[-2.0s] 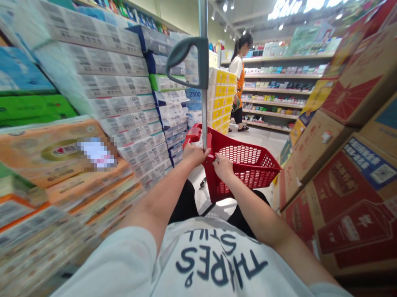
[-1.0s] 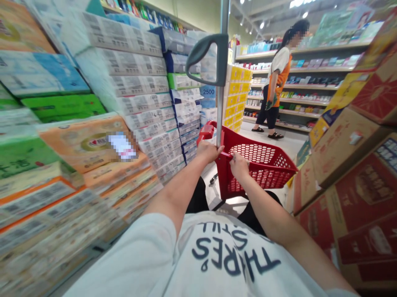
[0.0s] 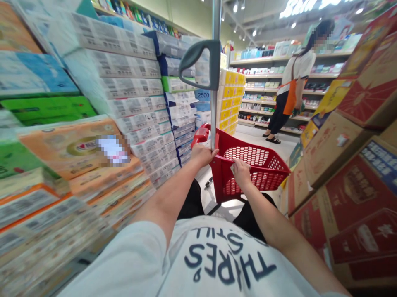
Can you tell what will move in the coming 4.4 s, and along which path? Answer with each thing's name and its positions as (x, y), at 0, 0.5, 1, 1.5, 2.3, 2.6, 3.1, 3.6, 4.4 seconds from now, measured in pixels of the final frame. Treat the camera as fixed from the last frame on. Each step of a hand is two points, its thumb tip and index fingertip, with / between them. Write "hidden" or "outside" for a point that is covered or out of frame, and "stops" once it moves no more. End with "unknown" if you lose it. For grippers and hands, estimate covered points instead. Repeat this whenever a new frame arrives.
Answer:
small crumpled cleaning rag: (233, 167) (237, 167) (226, 164) (226, 167) (231, 167) (224, 167) (231, 168) (222, 165) (223, 167)
left hand: (218, 150)/(209, 154) (216, 151)/(208, 154) (218, 166)/(225, 158) (217, 160)/(218, 160) (217, 160)/(216, 160) (218, 159)/(216, 159) (218, 160)/(217, 159) (219, 162)/(216, 160) (216, 165)/(216, 159)
right hand: (234, 164)/(231, 159) (237, 169)/(232, 161) (229, 165)/(224, 158) (228, 166)/(225, 158) (232, 169)/(226, 160) (227, 167)/(222, 159) (231, 167)/(226, 161) (225, 168)/(219, 160) (226, 167)/(222, 159)

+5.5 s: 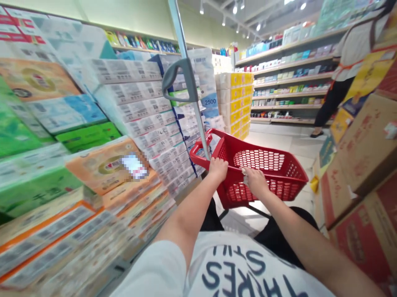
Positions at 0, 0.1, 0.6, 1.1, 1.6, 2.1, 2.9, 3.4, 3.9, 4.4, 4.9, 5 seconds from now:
small crumpled cleaning rag: (245, 177) (245, 175) (246, 173) (237, 175) (241, 181) (244, 180) (243, 182) (242, 182) (236, 171) (235, 169) (250, 181) (250, 180)
left hand: (226, 169)/(225, 166) (227, 168)/(226, 166) (228, 169)/(227, 168) (226, 166)/(225, 167) (227, 168)/(226, 168) (228, 166)/(229, 165) (233, 166)/(230, 161) (233, 166)/(230, 163) stops
right hand: (246, 176)/(241, 168) (246, 175)/(242, 168) (249, 175)/(245, 169) (241, 176)/(236, 167) (243, 176)/(237, 167) (245, 177)/(239, 167) (246, 175)/(237, 166) (248, 176)/(239, 167) (242, 176)/(234, 168) (243, 166)/(235, 157) (258, 181)/(249, 171) (256, 180)/(248, 171)

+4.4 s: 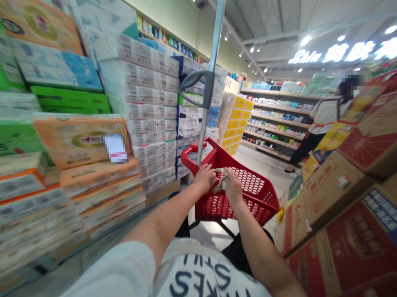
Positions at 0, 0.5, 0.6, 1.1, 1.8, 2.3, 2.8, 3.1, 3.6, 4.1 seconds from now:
small crumpled cleaning rag: (221, 181) (231, 195) (231, 195) (230, 192) (221, 189) (219, 188) (222, 189) (216, 186) (217, 184) (218, 183)
right hand: (230, 179)/(224, 170) (238, 197)/(232, 186) (236, 196)/(231, 186) (234, 193)/(231, 186) (228, 191)/(224, 183) (227, 191)/(223, 182) (229, 191)/(223, 184) (223, 188)/(219, 179) (225, 188)/(220, 178) (220, 189)/(219, 186)

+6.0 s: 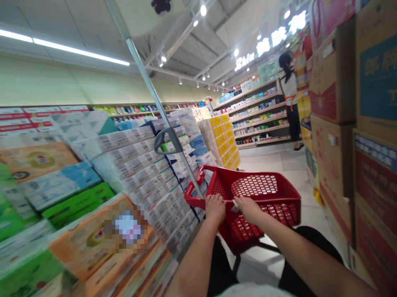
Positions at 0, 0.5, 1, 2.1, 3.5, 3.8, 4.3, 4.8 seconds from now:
small crumpled cleaning rag: (235, 206) (230, 208) (236, 209) (243, 211) (234, 206) (239, 209) stops
left hand: (226, 201)/(223, 199) (227, 203)/(223, 200) (229, 204)/(225, 200) (229, 206)/(226, 200) (232, 204)/(229, 199) stops

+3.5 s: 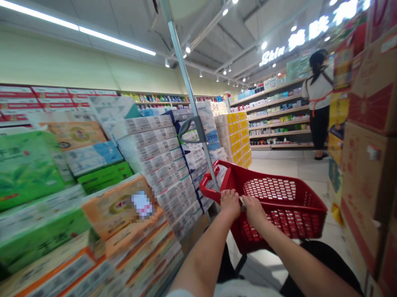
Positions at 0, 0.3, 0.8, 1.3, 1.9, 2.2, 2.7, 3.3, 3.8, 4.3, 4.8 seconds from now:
small crumpled cleaning rag: (243, 204) (247, 207) (248, 208) (248, 207) (254, 210) (253, 210) (255, 209) (257, 213) stops
right hand: (250, 205)/(243, 199) (255, 206)/(247, 200) (258, 206)/(250, 199) (258, 208)/(249, 199) (260, 209)/(255, 202) (260, 211)/(253, 200) (262, 209)/(258, 202) (261, 211)/(255, 200) (264, 211)/(260, 200) (261, 209)/(260, 203) (262, 210)/(259, 203)

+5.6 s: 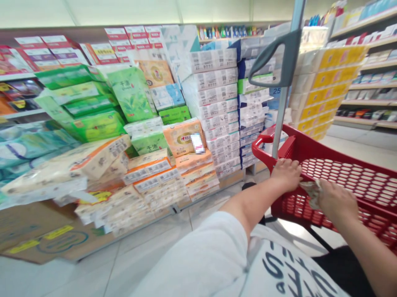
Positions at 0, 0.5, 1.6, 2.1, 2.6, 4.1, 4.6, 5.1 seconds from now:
red shopping cart: (325, 182) (326, 180) (321, 183) (311, 180) (314, 177) (272, 161) (294, 169) (323, 180)
small crumpled cleaning rag: (312, 192) (307, 188) (304, 184) (298, 181) (305, 184) hidden hidden (324, 191)
left hand: (303, 177)/(299, 170) (300, 174)/(295, 168) (285, 171)/(284, 165) (285, 172)/(284, 166) (283, 170)/(282, 164) (285, 177)/(281, 171) unknown
right hand: (318, 190)/(318, 184) (318, 190)/(317, 184) (305, 187)/(300, 174) (305, 185)/(300, 175) (301, 181)/(301, 180) unknown

